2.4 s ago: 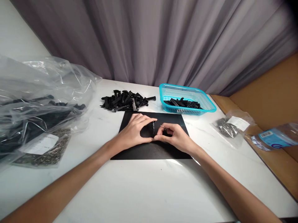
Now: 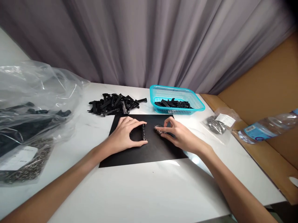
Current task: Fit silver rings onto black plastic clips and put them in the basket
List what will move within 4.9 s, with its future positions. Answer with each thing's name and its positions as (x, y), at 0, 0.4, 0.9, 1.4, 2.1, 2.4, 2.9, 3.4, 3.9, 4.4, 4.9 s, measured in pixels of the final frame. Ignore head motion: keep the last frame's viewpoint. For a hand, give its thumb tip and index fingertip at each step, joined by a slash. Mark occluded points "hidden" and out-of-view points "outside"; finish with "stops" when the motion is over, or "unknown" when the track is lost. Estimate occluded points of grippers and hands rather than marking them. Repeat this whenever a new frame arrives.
black plastic clip: (143, 132) (143, 132) (144, 133) (148, 140) (149, 142) stops
left hand: (147, 141)/(147, 124) (147, 141)/(147, 124) (148, 142)/(148, 124) (151, 153)/(151, 126) (154, 154)/(150, 134) stops
right hand: (164, 134)/(155, 127) (170, 141)/(163, 138) (167, 129)/(166, 132) (158, 136)/(158, 136) (154, 132)/(153, 133) (153, 132)/(151, 133) (152, 133)/(151, 135) (152, 132)/(152, 134) (154, 132)/(153, 136) (154, 134)/(150, 135) (155, 130)/(153, 131)

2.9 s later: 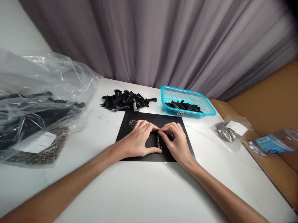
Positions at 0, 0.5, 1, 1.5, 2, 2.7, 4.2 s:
right hand: (161, 131)/(160, 133) (162, 131)/(161, 133) (163, 131)/(162, 134) (163, 133)/(159, 133) (164, 129)/(162, 130) (157, 129)/(162, 133) (170, 123)/(162, 132)

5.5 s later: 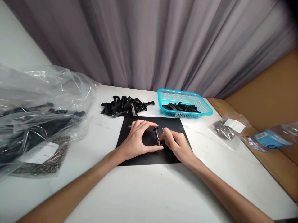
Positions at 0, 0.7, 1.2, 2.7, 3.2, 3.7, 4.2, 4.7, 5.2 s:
black plastic clip: (157, 136) (159, 139) (163, 131) hidden hidden hidden hidden hidden hidden
black plastic clip: hidden hidden hidden (133, 117) (137, 119) (133, 116) (119, 112) (124, 115) (125, 116)
thin metal pin tool: (162, 140) (172, 133) (172, 134) hidden hidden hidden hidden hidden hidden
left hand: (162, 148)/(158, 129) (161, 149)/(161, 131) (161, 149)/(161, 126) (134, 118)/(136, 115) (139, 120)/(140, 118) (137, 117)/(137, 115) (124, 109)/(122, 109) (129, 112)/(128, 113) (130, 113)/(128, 113)
right hand: (164, 130)/(162, 143) (159, 132)/(162, 142) (160, 134)/(165, 137) (144, 140)/(138, 139) (144, 141)/(137, 140) (141, 140)/(134, 135) (139, 131)/(130, 126) (139, 129)/(135, 128) (138, 127)/(137, 129)

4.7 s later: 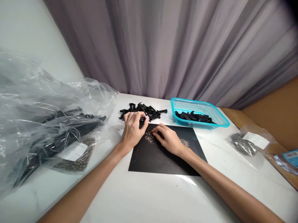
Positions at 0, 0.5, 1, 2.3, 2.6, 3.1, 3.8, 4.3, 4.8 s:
black plastic clip: (142, 120) (143, 121) (144, 121) (145, 123) (143, 122) (142, 121) (142, 119) (145, 118) (162, 128)
left hand: (147, 118)/(146, 118) (148, 118)/(147, 119) (148, 119)/(147, 120) (148, 123)/(149, 120) (144, 122)/(146, 118) (145, 121)/(144, 116) (143, 118)/(145, 116) (145, 119)/(149, 117) (163, 130)/(167, 128)
right hand: (154, 134)/(150, 133) (154, 133)/(152, 134) (151, 135)/(151, 136) (150, 136)/(148, 137) (151, 134)/(148, 134) (153, 131)/(149, 133) (161, 146)/(155, 141) (162, 138)/(160, 140) (181, 141)/(178, 140)

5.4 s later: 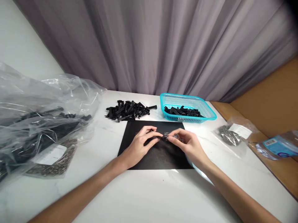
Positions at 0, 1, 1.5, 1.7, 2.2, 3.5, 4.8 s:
black plastic clip: (162, 138) (160, 142) (159, 141) (159, 140) (159, 144) (158, 143) (157, 143)
thin metal pin tool: hidden hidden hidden hidden hidden (173, 146) (162, 150)
left hand: (157, 139)/(163, 137) (156, 149)/(165, 130) (158, 148)/(164, 128) (157, 147)/(163, 128) (159, 148)/(166, 132) (160, 153)/(161, 135) (158, 152)/(158, 136)
right hand: (168, 137)/(169, 138) (164, 144)/(163, 146) (163, 150)/(161, 152) (164, 149)/(162, 150) (167, 153)/(161, 155) (174, 134)/(167, 144) (166, 146)/(161, 150)

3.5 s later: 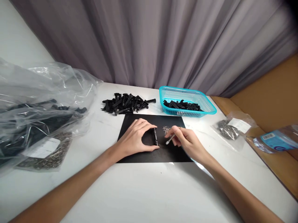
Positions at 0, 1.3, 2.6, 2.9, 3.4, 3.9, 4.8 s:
thin metal pin tool: (170, 139) (159, 144) (173, 136) (176, 135) (169, 139) (168, 139) (166, 131)
left hand: (158, 147)/(158, 129) (155, 146)/(156, 130) (157, 146)/(156, 128) (158, 152)/(159, 132) (160, 155)/(162, 133) stops
right hand: (172, 128)/(165, 138) (163, 140)/(158, 144) (170, 131)/(168, 133) (171, 131)/(170, 132) (166, 135)/(161, 133) (165, 136)/(160, 135) (162, 133)/(161, 134)

